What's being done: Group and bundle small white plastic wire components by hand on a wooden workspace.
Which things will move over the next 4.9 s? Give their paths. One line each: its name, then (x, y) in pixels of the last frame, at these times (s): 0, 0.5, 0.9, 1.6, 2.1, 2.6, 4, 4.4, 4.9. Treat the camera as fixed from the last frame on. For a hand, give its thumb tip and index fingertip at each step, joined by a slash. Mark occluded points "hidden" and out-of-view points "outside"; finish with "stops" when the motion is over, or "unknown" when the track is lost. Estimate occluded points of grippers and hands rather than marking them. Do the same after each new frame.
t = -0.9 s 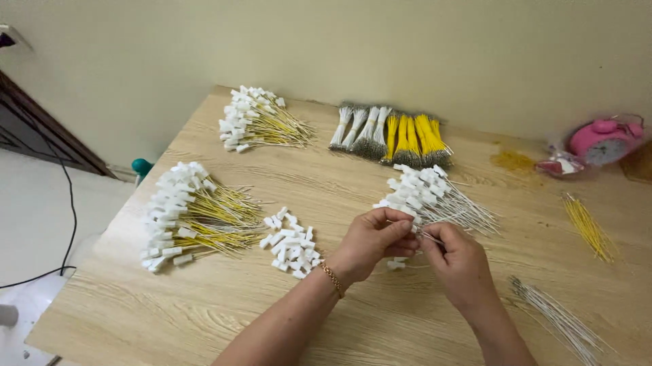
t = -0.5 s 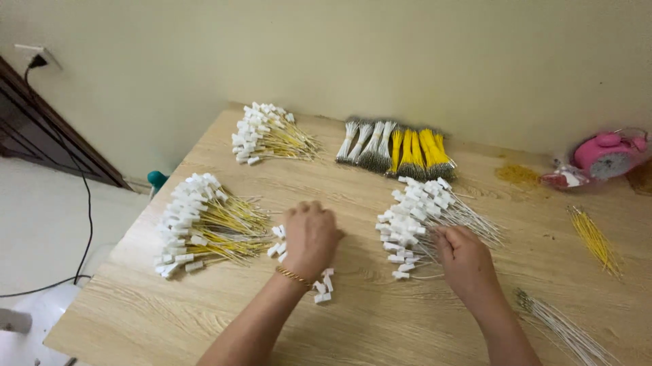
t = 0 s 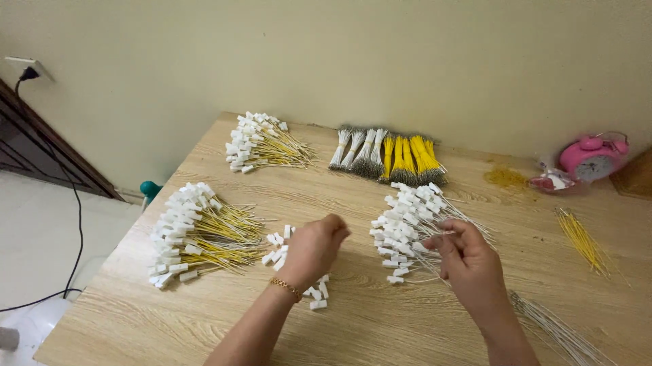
thin white wire: (441, 234) (433, 245) (437, 240) (435, 244) (431, 243) (429, 245) hidden hidden hidden
thin white wire: hidden hidden hidden hidden hidden hidden (420, 244) (409, 255) (402, 252)
left hand: (348, 229)/(341, 233) (406, 243)/(415, 233) (394, 229)/(403, 223) (394, 228)/(407, 223) (401, 232)/(411, 226) (403, 234)/(411, 231) (315, 235)/(311, 229) (372, 241)/(379, 234) (373, 244)/(380, 242)
right hand: (440, 242)/(438, 226) (425, 248)/(420, 239) (426, 247)/(425, 240) (428, 251)/(426, 242) (427, 249)/(424, 236) (425, 252)/(424, 242) (416, 249)/(413, 244) (398, 260)/(397, 256) (405, 259)/(406, 258)

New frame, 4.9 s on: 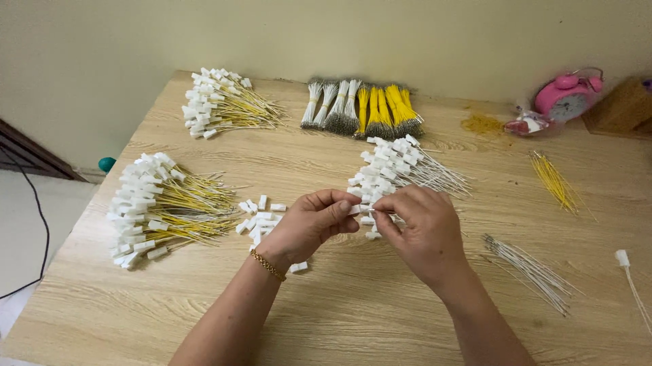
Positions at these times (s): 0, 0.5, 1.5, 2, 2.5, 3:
left hand: (345, 203)/(353, 201) (344, 198)/(354, 200) (361, 191)/(364, 195) (390, 189)/(393, 178) (266, 194)/(266, 177) (271, 204)/(262, 208)
right hand: (377, 216)/(378, 215) (376, 215)/(378, 213) (373, 206)/(382, 206) (515, 240)/(519, 240) (515, 248)/(517, 254) (534, 198)/(533, 189)

